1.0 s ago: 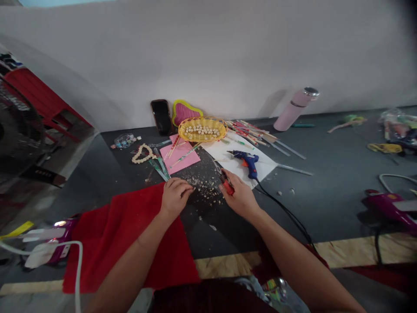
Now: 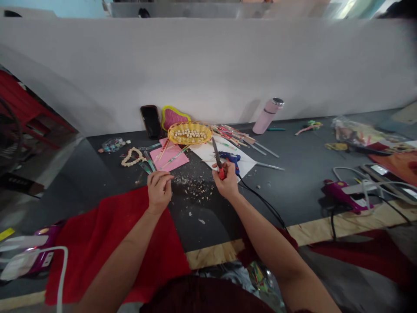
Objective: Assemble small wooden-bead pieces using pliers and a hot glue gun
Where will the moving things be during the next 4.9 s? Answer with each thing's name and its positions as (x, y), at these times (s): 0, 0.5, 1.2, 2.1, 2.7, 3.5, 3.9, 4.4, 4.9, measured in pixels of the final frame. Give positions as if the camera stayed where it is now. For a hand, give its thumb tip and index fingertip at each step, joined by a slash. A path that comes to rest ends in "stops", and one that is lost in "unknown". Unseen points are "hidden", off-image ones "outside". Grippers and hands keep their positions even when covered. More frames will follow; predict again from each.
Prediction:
red-handled cutting pliers: (219, 163) (227, 162) (219, 167) (205, 183) (195, 191) (194, 193) (197, 189) (199, 186) (196, 191)
small wooden bead piece: (173, 177) (180, 180) (184, 182) (174, 179) stops
left hand: (170, 181)/(175, 178) (174, 183)/(181, 182) (180, 187)/(186, 186) (172, 180)/(172, 179) (171, 181)/(167, 175) (174, 183)/(169, 175) (173, 181)/(172, 174) (172, 181)/(171, 179) (170, 180)/(169, 178)
right hand: (216, 172)/(218, 163) (221, 170)/(222, 164) (215, 172)/(215, 171) (206, 190)/(202, 187) (205, 198)/(199, 193) (203, 198)/(196, 195) (204, 195)/(198, 191) (203, 192)/(198, 187) (205, 197)/(198, 196)

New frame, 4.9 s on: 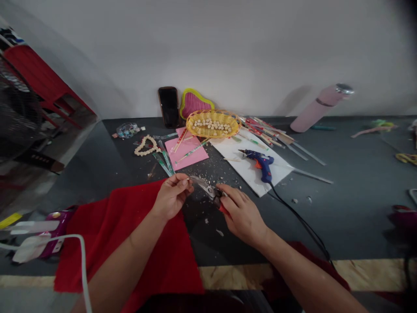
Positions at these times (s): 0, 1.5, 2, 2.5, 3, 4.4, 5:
red-handled cutting pliers: (216, 197) (212, 199) (213, 204) (214, 203) (214, 205) (213, 206) (213, 203)
small wooden bead piece: (190, 180) (187, 183) (190, 187) stops
left hand: (187, 181)/(185, 178) (192, 186)/(190, 183) (194, 189)/(194, 188) (196, 189)/(195, 187) (195, 190)/(196, 189) (194, 190)/(195, 189) (195, 189)/(194, 186)
right hand: (226, 206)/(218, 203) (223, 211)/(216, 191) (222, 215)/(212, 193) (224, 213)/(213, 190) (224, 216)/(211, 193) (224, 219)/(210, 194) (223, 213)/(212, 188)

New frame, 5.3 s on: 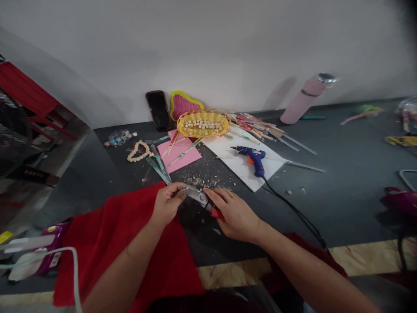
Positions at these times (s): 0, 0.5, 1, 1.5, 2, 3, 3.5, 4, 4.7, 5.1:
red-handled cutting pliers: (208, 204) (206, 205) (207, 202) (205, 203) (209, 200) (211, 197) (226, 176) (220, 178) (249, 170) (211, 197)
small wooden bead piece: (184, 190) (183, 190) (184, 188) (184, 187) (185, 186) (185, 186) (209, 218) (215, 219) (197, 200) (182, 184)
left hand: (188, 192)/(189, 191) (188, 191)/(189, 191) (188, 191)/(186, 190) (187, 189)/(187, 190) (187, 188)/(187, 189) (185, 189)/(185, 187) (209, 217)/(211, 220) (212, 215)/(212, 218) (195, 198)/(198, 202) (179, 185)/(182, 185)
right hand: (220, 214)/(204, 190) (216, 213)/(204, 193) (218, 212)/(204, 190) (216, 212)/(205, 191) (219, 208)/(212, 207) (219, 200)/(216, 201) (223, 195)/(220, 192) (224, 193)/(220, 193) (230, 196)/(239, 190) (227, 207)/(213, 199)

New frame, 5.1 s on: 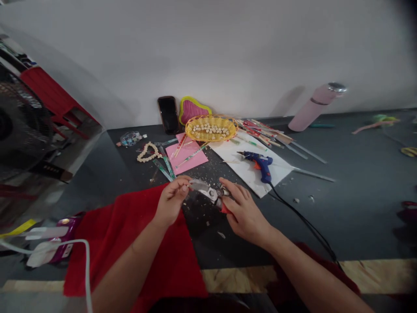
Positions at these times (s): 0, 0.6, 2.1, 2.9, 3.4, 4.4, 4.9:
red-handled cutting pliers: (218, 200) (212, 203) (220, 197) (224, 188) (214, 200) (213, 203) (213, 206)
right hand: (233, 211)/(219, 202) (226, 213)/(215, 205) (225, 205)/(219, 183) (225, 208)/(221, 197) (225, 209)/(217, 204) (223, 213)/(216, 208) (224, 214)/(218, 213)

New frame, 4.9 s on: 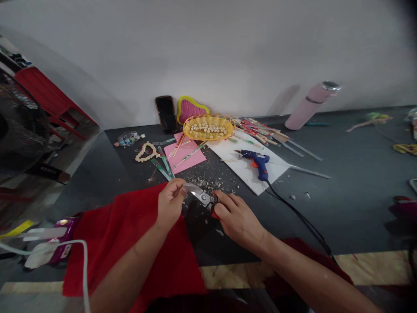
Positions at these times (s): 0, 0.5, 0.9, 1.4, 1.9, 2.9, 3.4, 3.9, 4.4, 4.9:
red-handled cutting pliers: (210, 203) (213, 196) (215, 192) (227, 176) (227, 185) (182, 159) (161, 148) (167, 152) stops
small wooden bead piece: (183, 188) (188, 183) (188, 183) (189, 186) (197, 187) (199, 191) (196, 188) (198, 186) (212, 188) (212, 188)
left hand: (187, 187)/(188, 187) (185, 184)/(188, 186) (187, 184)/(187, 183) (191, 190)/(190, 190) (197, 192)/(196, 192) (197, 195)/(200, 194) (194, 191)/(198, 190) (196, 189)/(195, 185) (209, 193)/(211, 183) (212, 191)/(209, 184)
right hand: (222, 212)/(216, 210) (221, 206)/(216, 203) (222, 202)/(216, 197) (230, 184)/(225, 181) (234, 194)/(228, 192) (186, 165)/(185, 162) (164, 154)/(164, 146) (218, 174)/(211, 171) (216, 190)/(212, 190) (219, 189)/(212, 188)

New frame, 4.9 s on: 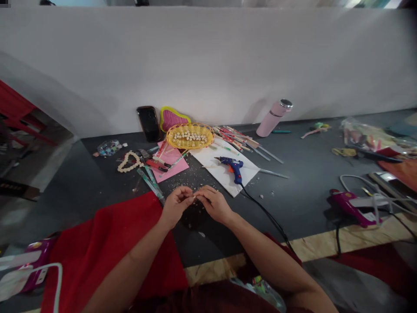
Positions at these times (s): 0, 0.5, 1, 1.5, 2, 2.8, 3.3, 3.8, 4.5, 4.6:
blue hot glue gun: (234, 164) (234, 164) (234, 164) (234, 165) (236, 164) (211, 180) stops
small wooden bead piece: (194, 196) (194, 198) (196, 198) (191, 193) (190, 191) (177, 184) stops
left hand: (194, 198)/(191, 192) (193, 199)/(192, 198) (194, 199)/(190, 199) (189, 194)/(190, 192) (188, 194)/(188, 190) (177, 186)/(176, 181) (179, 186)/(177, 183) stops
right hand: (200, 196)/(194, 196) (199, 200)/(195, 202) (201, 197)/(200, 200) (233, 174)/(229, 170) (239, 173)/(243, 164) (211, 188)/(205, 190) (208, 191)/(203, 193) (208, 191)/(203, 194) (209, 191)/(204, 194) (211, 188)/(205, 192)

